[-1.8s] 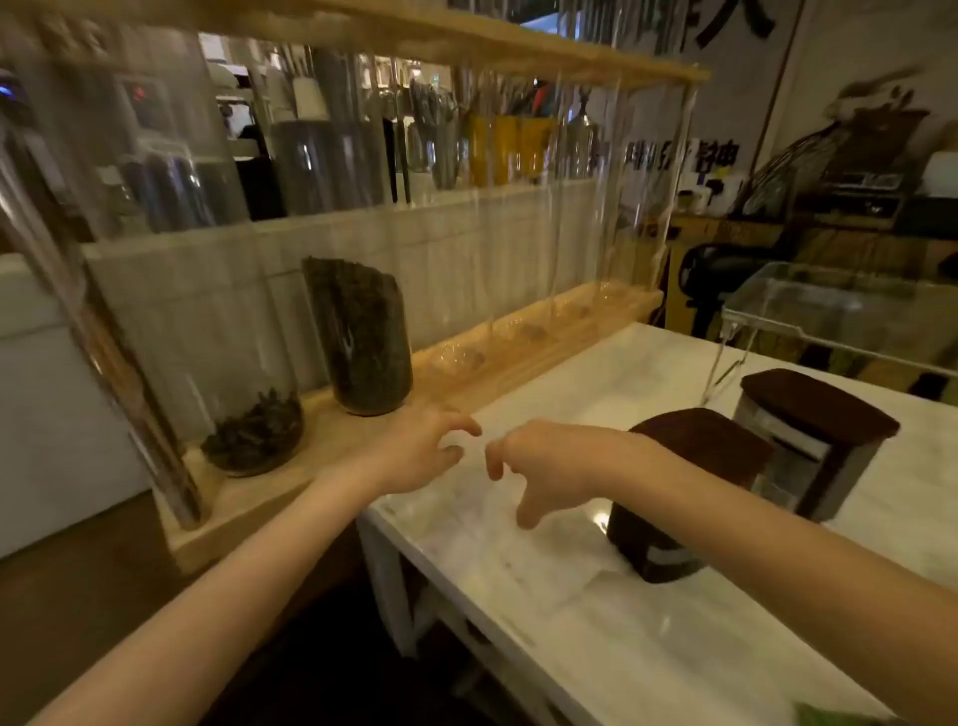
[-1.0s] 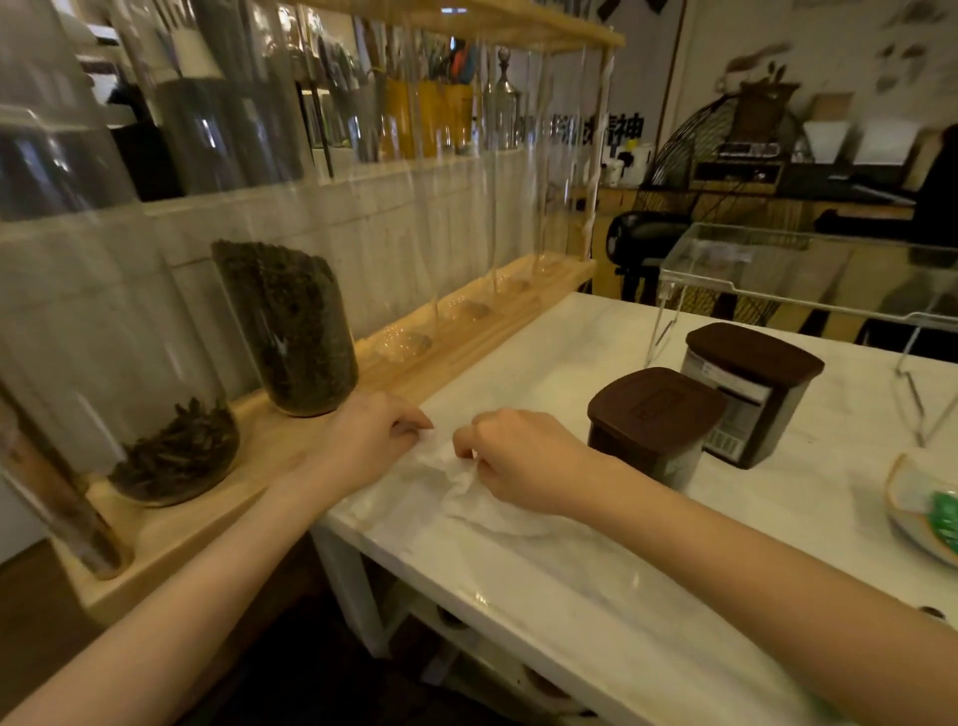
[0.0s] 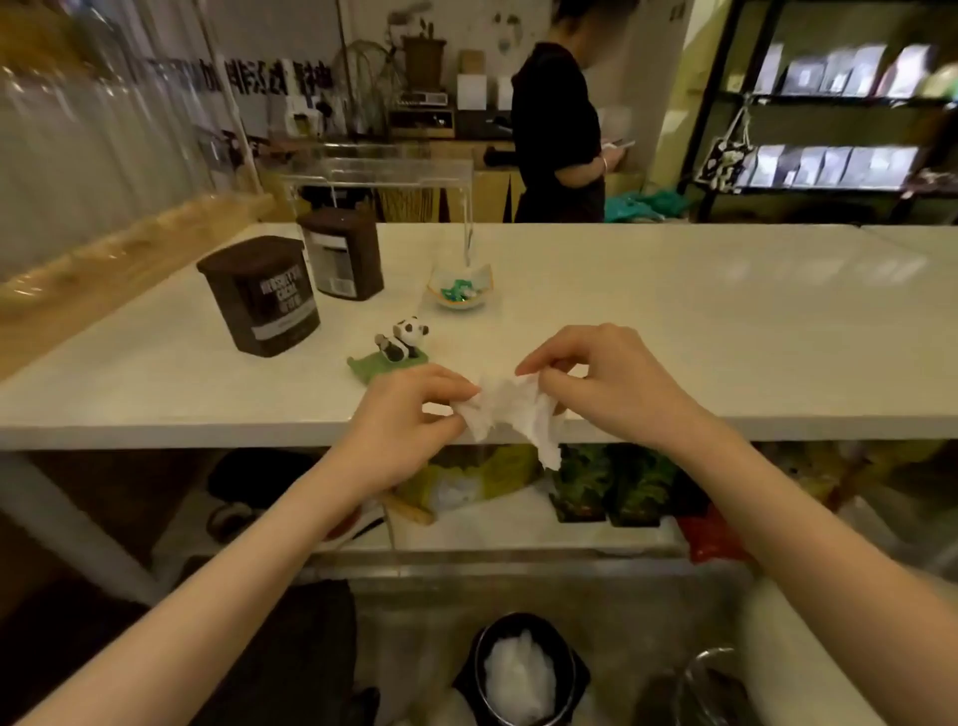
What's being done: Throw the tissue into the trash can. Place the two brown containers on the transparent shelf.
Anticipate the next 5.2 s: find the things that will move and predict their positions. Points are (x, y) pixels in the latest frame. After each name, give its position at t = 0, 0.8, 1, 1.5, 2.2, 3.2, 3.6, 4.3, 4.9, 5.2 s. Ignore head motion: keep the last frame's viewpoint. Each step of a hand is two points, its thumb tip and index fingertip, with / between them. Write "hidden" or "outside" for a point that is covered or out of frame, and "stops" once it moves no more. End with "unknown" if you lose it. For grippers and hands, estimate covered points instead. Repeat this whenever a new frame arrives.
white tissue: (510, 412) (546, 662) (532, 675) (520, 675) (539, 638) hidden hidden hidden hidden hidden
brown cocoa container: (262, 296) (262, 296) (262, 296) (262, 296) (262, 296) (262, 296) (262, 296) (259, 288) (253, 129) (273, 55)
left hand: (466, 413)/(488, 387) (502, 656)/(511, 655) (502, 680)/(507, 673) (512, 692)/(509, 693) (535, 645)/(531, 618) (329, 295)/(310, 259) (245, 318)/(156, 232) (267, 318)/(249, 289) (257, 153)/(245, 122) (288, 72)/(266, 60)
right hand: (541, 370)/(511, 372) (574, 663)/(566, 659) (551, 681)/(548, 672) (528, 694)/(528, 682) (555, 631)/(554, 622) (418, 313)/(419, 296) (326, 292)/(314, 235) (284, 305)/(260, 264) (284, 149)/(278, 102) (302, 65)/(310, 39)

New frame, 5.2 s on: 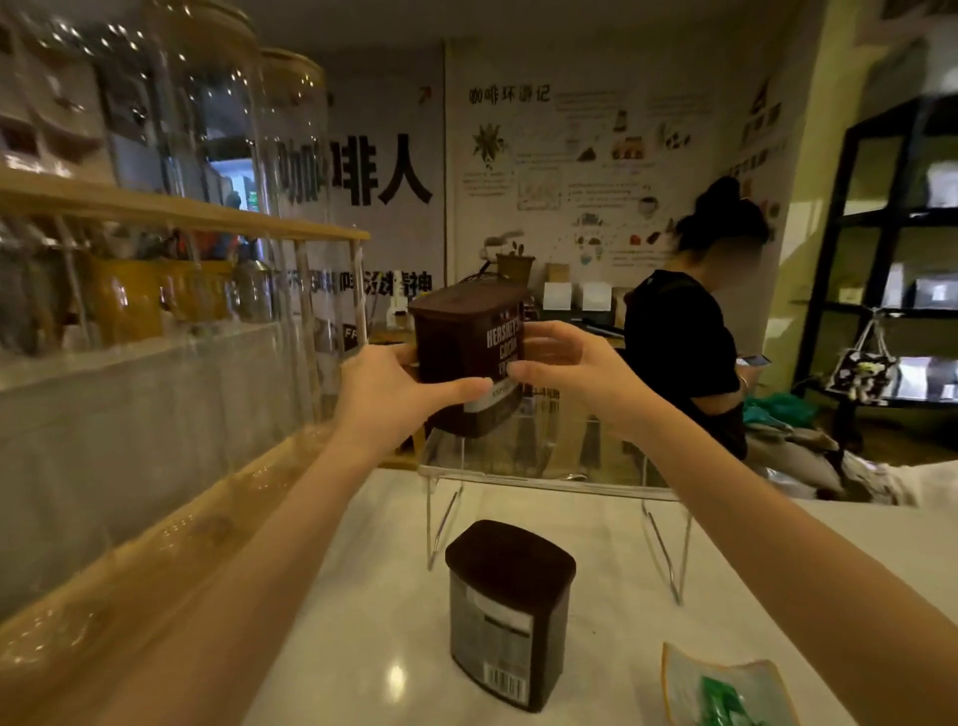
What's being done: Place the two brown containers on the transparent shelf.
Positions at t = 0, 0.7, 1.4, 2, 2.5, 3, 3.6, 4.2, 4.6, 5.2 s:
brown cocoa container: (469, 356) (482, 378) (472, 386) stops
brown cocoa container: (509, 614) (509, 614) (509, 614) (509, 614) (509, 614) (506, 608) (522, 542) (543, 403) (533, 405) (533, 395)
left hand: (496, 388)/(452, 354) (509, 391)/(465, 382) (498, 398)/(445, 389) (488, 411)/(441, 361) (445, 560)/(463, 486) (539, 657)/(487, 551) (555, 546)/(524, 478) (541, 396)/(548, 376) (525, 396)/(529, 376) (522, 384)/(510, 380)
right hand: (503, 366)/(508, 327) (509, 384)/(506, 374) (492, 407)/(500, 390) (542, 431)/(525, 406) (577, 622)/(552, 549) (560, 653)/(535, 605) (549, 557)/(526, 503) (542, 413)/(550, 383) (529, 409)/(541, 382) (528, 398)/(543, 375)

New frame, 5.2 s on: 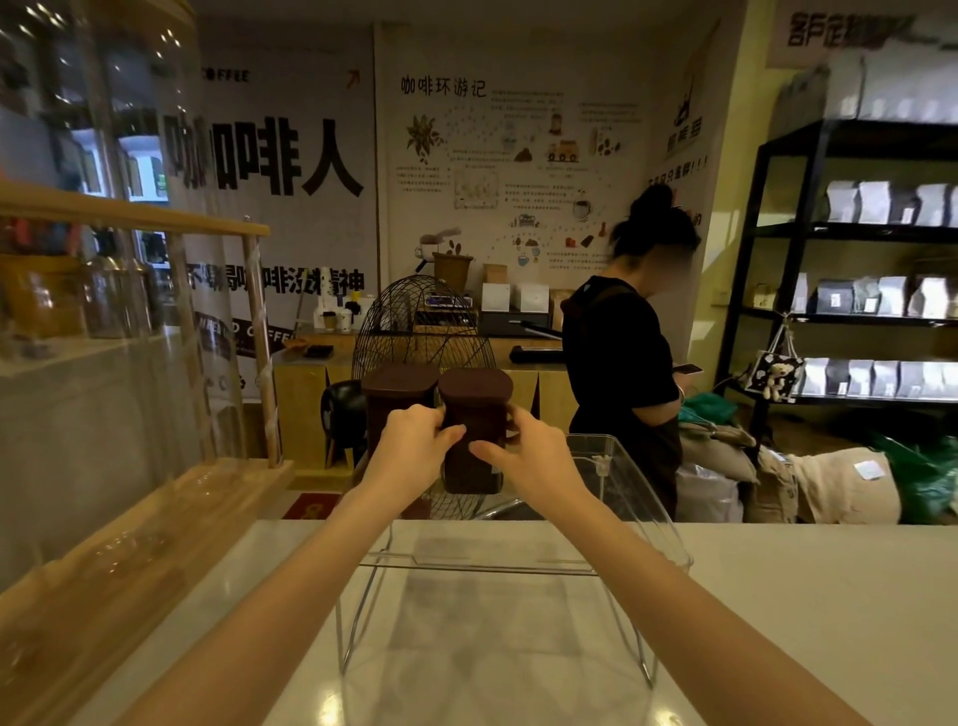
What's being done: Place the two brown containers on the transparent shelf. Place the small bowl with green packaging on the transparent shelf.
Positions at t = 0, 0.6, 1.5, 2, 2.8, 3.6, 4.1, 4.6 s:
small bowl with green packets: outside outside outside outside outside (635, 448) (598, 451) (586, 448)
left hand: (460, 423)/(446, 415) (462, 418)/(447, 420) outside/(636, 619) outside outside (622, 460)/(618, 445) (592, 468)/(584, 455) (570, 458)/(545, 438)
right hand: (468, 439)/(486, 407) (484, 441)/(500, 414) outside/(685, 639) outside outside (679, 435)/(653, 423) (639, 438)/(620, 425) (632, 434)/(617, 420)

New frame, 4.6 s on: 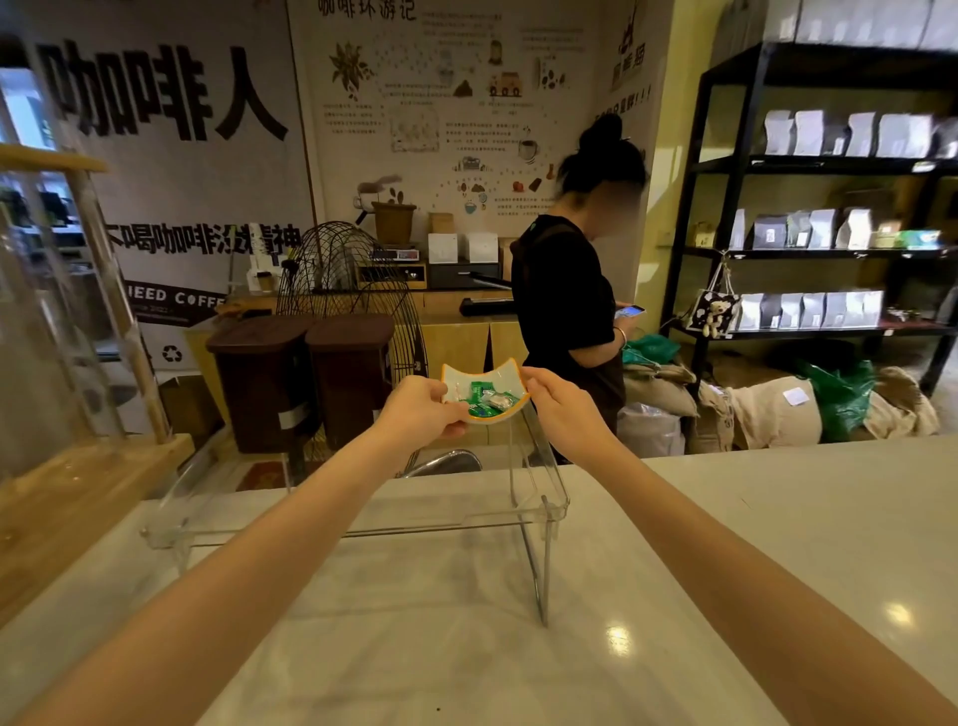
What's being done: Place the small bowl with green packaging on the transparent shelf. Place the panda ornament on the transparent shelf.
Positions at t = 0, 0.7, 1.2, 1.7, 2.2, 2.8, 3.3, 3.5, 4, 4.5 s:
panda ornament on green base: outside outside outside outside outside outside (499, 469) (503, 431) stops
left hand: (467, 406)/(446, 387) (468, 409)/(452, 382) outside/(499, 602) unknown
right hand: (531, 375)/(520, 362) (543, 425)/(540, 399) outside/(604, 685) outside outside outside (514, 499)/(510, 442) (515, 443)/(513, 399) (510, 438)/(514, 396) (513, 435)/(524, 395)

